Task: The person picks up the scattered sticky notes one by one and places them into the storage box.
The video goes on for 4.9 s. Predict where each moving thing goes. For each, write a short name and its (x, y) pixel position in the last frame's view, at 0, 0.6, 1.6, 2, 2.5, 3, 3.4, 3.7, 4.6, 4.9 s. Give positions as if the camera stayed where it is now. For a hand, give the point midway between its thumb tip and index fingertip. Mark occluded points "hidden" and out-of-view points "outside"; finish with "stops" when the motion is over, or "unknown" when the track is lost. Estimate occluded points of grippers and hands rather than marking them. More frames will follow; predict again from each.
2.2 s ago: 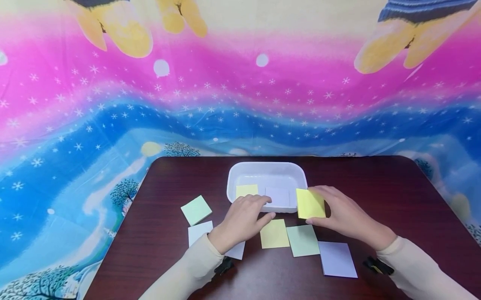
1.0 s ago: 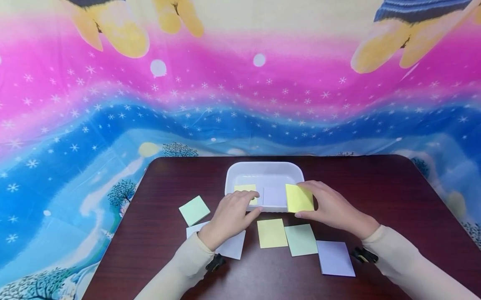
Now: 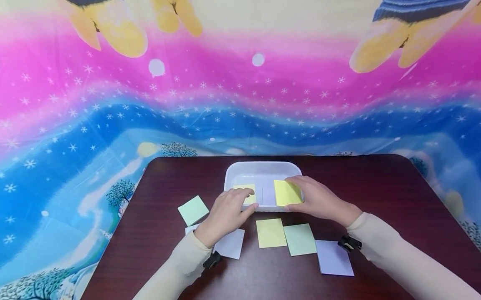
bright yellow sticky note pad: (288, 193) (283, 190) (278, 187) (274, 187) (274, 189) (274, 193) stops
left hand: (258, 200) (256, 196) (254, 191) stops
right hand: (287, 194) (283, 192) (277, 190) (274, 190) (274, 192) (275, 196) (276, 199) (276, 197) (272, 188) (273, 189)

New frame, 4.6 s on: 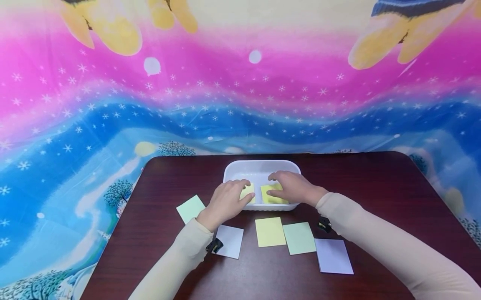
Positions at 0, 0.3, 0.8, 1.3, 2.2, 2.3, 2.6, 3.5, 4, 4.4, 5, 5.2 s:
left hand: (255, 190) (254, 191) (254, 192) (256, 195) (254, 201) (254, 202) (254, 205) (255, 210) (254, 215) (253, 217) (245, 218) (244, 218)
right hand: (271, 187) (272, 188) (272, 189) (274, 192) (273, 201) (273, 203) (273, 207) (273, 218) (272, 223) (270, 228) (266, 234) (264, 233)

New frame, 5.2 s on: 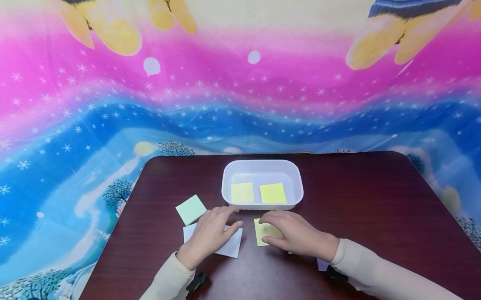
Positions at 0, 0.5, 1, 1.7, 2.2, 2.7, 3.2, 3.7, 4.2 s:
left hand: (243, 218) (240, 216) (236, 214) (226, 211) (219, 210) (211, 206) (200, 203) (193, 203) (190, 210)
right hand: (263, 232) (259, 231) (255, 231) (252, 231) (249, 231) (247, 232) (246, 232) (242, 232) (240, 232)

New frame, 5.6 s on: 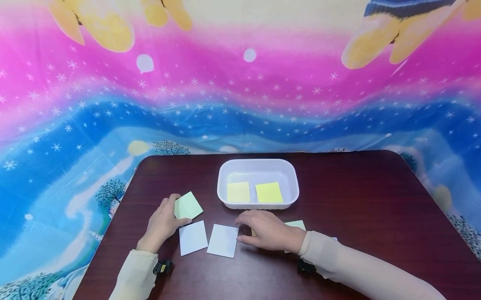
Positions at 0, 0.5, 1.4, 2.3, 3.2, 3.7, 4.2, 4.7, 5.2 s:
light green sticky note pad: (188, 207) (187, 206) (185, 202) (187, 199) (193, 194) (199, 191) (202, 191) (206, 192) (211, 190)
left hand: (186, 209) (184, 202) (183, 196) (185, 193) (192, 189) (197, 185) (201, 185) (206, 186) (210, 185)

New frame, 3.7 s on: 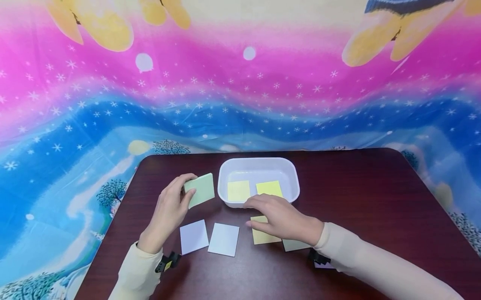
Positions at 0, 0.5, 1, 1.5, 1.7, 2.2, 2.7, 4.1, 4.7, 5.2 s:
light green sticky note pad: (199, 191) (202, 190) (206, 191) (211, 190) (215, 189) (221, 187) (227, 186) (238, 182) (244, 182) (246, 184)
left hand: (198, 184) (201, 185) (207, 185) (211, 184) (214, 184) (220, 181) (226, 178) (238, 174) (244, 176) (247, 177)
right hand: (247, 218) (250, 215) (256, 212) (262, 207) (263, 207) (264, 205) (269, 203) (272, 201) stops

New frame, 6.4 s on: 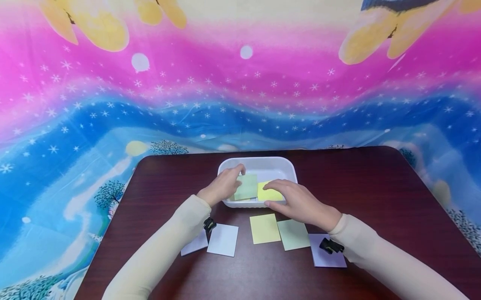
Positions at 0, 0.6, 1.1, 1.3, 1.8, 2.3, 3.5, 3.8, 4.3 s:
left hand: (246, 179) (247, 179) (246, 180) (247, 178) (247, 175) (248, 176) (253, 192) (255, 197) (260, 204)
right hand: (267, 197) (266, 197) (265, 197) (265, 197) (265, 197) (266, 198) (276, 204) (279, 209) (287, 215)

